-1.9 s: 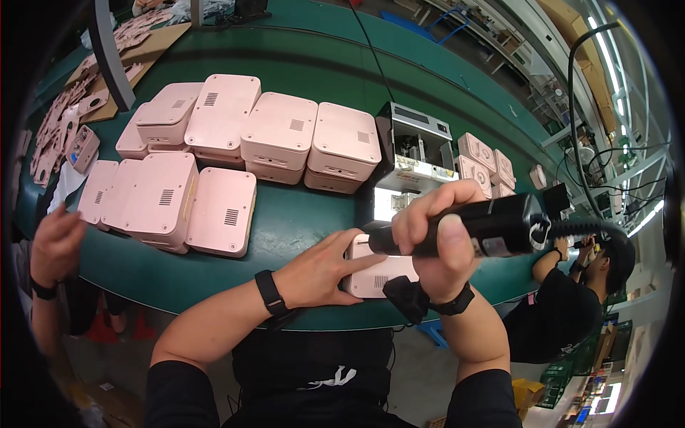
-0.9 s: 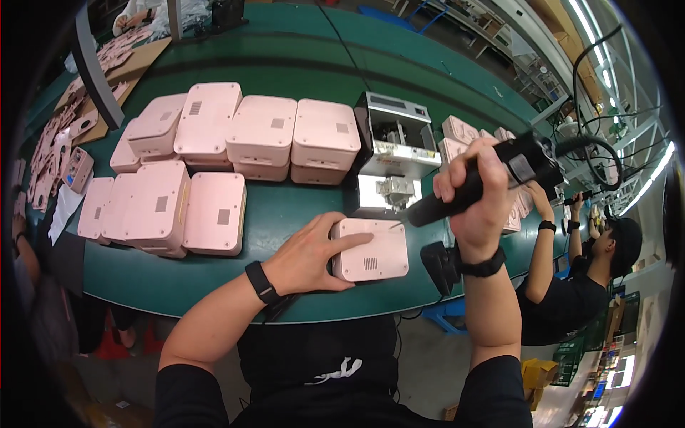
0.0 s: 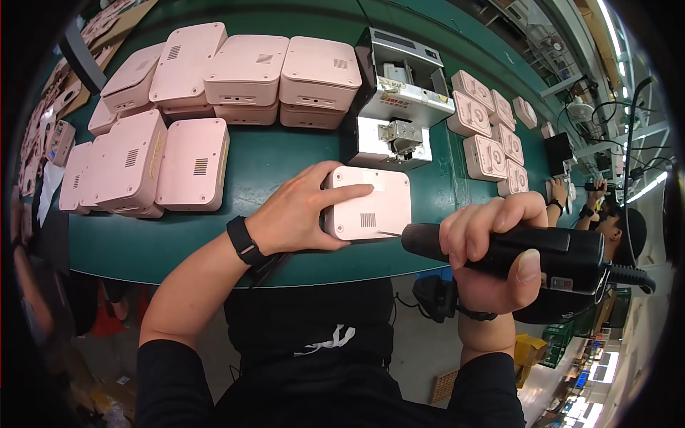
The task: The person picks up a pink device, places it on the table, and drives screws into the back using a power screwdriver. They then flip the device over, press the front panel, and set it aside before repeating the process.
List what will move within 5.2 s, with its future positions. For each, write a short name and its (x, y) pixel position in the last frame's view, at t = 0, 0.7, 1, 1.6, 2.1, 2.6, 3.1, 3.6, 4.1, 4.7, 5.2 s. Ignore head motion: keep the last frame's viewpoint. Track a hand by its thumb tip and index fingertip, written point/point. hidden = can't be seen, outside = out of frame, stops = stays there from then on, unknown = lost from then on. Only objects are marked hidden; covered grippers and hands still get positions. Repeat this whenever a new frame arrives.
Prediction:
black power screwdriver: (508, 255) (517, 257) (522, 261) (519, 221) (522, 153) (518, 217) (524, 191) (512, 170) (446, 244) (495, 298) (444, 339)
pink box-shaped device: (368, 203) (369, 204) (369, 203) (368, 204) (367, 198) (369, 199) (368, 198) (366, 196) (368, 194) (370, 197) (458, 227)
left hand: (340, 237)/(371, 189) (339, 238)/(372, 190) (338, 238)/(371, 190) (339, 238)/(371, 189) (340, 238)/(367, 186) (335, 236)/(364, 182) (336, 235)/(365, 181) (342, 236)/(368, 181) (348, 234)/(372, 185) (341, 235)/(368, 184) (451, 207)/(437, 215)
right hand: (534, 274)/(506, 216) (520, 271)/(494, 217) (529, 275)/(508, 217) (512, 219)/(489, 189) (530, 121)/(507, 117) (534, 206)/(512, 192) (535, 168)/(513, 158) (541, 134)/(504, 129) (439, 264)/(420, 203) (486, 318)/(484, 263) (410, 345)/(438, 316)

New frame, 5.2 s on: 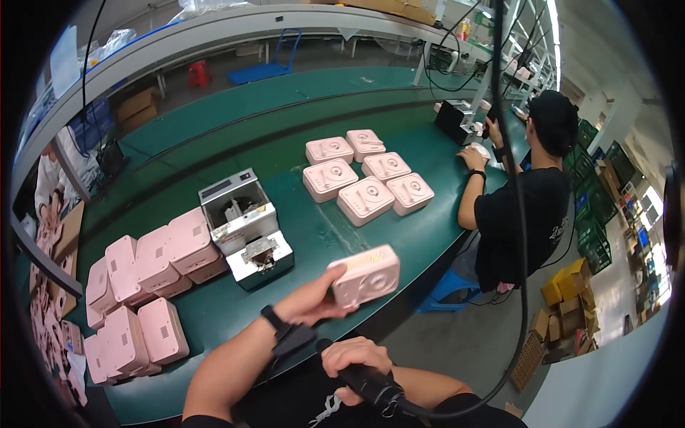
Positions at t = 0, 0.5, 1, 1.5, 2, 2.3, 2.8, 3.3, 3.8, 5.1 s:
black power screwdriver: (362, 378) (376, 361) (373, 331) (347, 305) (353, 265) (287, 220) (277, 202) (289, 223) (290, 222) (254, 228)
pink box-shaped device: (365, 276) (286, 260) stops
pink box-shaped device: (164, 331) (164, 331) (181, 331) (272, 312) (267, 308) (263, 312) (261, 309) (261, 309) (263, 310) hidden
left hand: (345, 267)/(353, 274) (266, 314)/(262, 289) (211, 358)/(202, 330) (281, 342)/(290, 317) (264, 345)/(252, 299) (269, 345)/(259, 300) stops
right hand: (334, 392)/(339, 364) (344, 367)/(351, 346) (335, 341)/(339, 325) (318, 317)/(324, 303) (324, 266)/(329, 262) (280, 185)/(274, 196) (257, 174)/(260, 184) (273, 204)/(274, 208) (275, 205)/(277, 207) (235, 217)/(237, 216)

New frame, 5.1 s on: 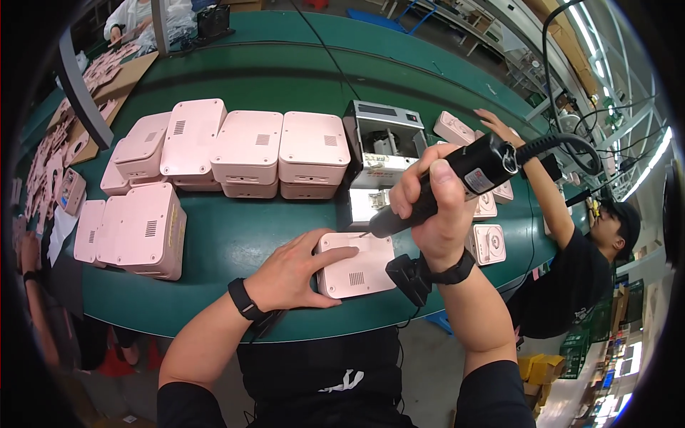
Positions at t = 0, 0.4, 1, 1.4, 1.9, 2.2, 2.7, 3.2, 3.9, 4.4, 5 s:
black power screwdriver: (447, 186) (493, 179) (450, 190) (413, 198) (459, 183) (478, 166) (505, 253) (485, 258) (483, 205) (460, 272) (492, 227)
right hand: (437, 163)/(424, 160) (495, 146)/(478, 149) (447, 159)/(424, 152) (359, 192)/(368, 178) (444, 152)/(426, 150) (482, 130)/(463, 133) (530, 235)/(500, 226) (505, 246)/(478, 238) (509, 168)/(474, 170) (505, 274)/(463, 251) (537, 211)/(496, 194)

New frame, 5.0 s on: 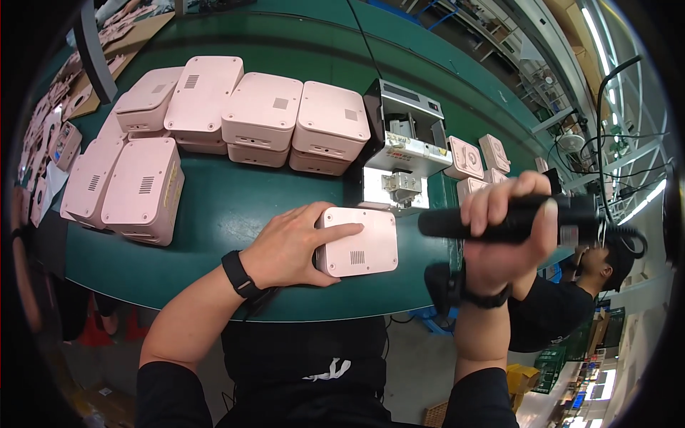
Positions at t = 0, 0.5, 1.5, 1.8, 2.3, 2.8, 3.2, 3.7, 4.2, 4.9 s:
black power screwdriver: (512, 220) (495, 255) (413, 288) (407, 296) (467, 341) (465, 358) (461, 360) (465, 342) (471, 338) (475, 332)
pink box-shaped device: (485, 241) (485, 241) (485, 241) (485, 241) (485, 241) (485, 241) (485, 241) (509, 248) (515, 257) (515, 257)
pink box-shaped device: (358, 242) (361, 239) (368, 242) (368, 243) (372, 248) (448, 236) (456, 235) (473, 233) (492, 244) (492, 244)
pink box-shaped device: (143, 185) (143, 185) (143, 185) (143, 185) (143, 185) (143, 185) (143, 185) (143, 185) (143, 185) (331, 256)
left hand: (330, 275)/(360, 229) (332, 274)/(360, 227) (336, 278)/(364, 232) (337, 278)/(363, 233) (347, 286)/(366, 238) (424, 264)/(401, 251) (429, 265)/(459, 252) (454, 255)/(473, 250) (353, 249)/(368, 209) (313, 296)/(338, 267)
right hand: (557, 210)/(518, 190) (557, 235)/(503, 213) (460, 363)/(444, 260) (442, 360)/(430, 268) (468, 376)/(473, 328) (451, 377)/(459, 346) (444, 371)/(457, 346) (456, 363)/(456, 334) (486, 354)/(479, 326) (484, 334)/(478, 312)

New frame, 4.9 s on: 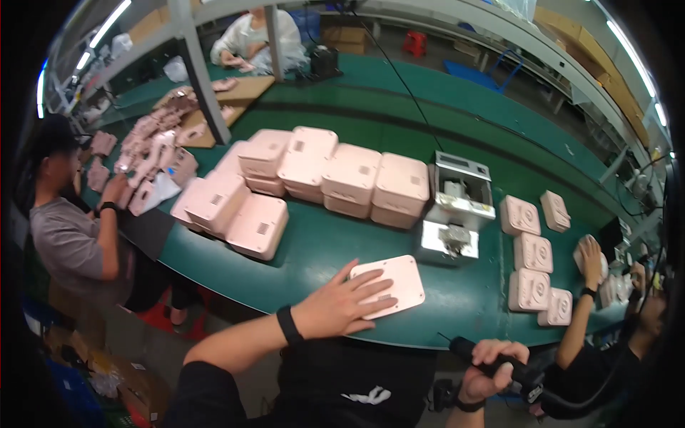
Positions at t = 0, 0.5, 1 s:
black power screwdriver: (499, 365) (537, 240) (526, 235)
pink box-shaped device: (387, 286) (418, 284) (414, 279)
left hand: (369, 320)/(392, 297) (394, 315)/(418, 282) (391, 313)/(417, 273)
right hand: (506, 365)/(505, 348) (554, 215)/(541, 212) (533, 209)/(521, 211)

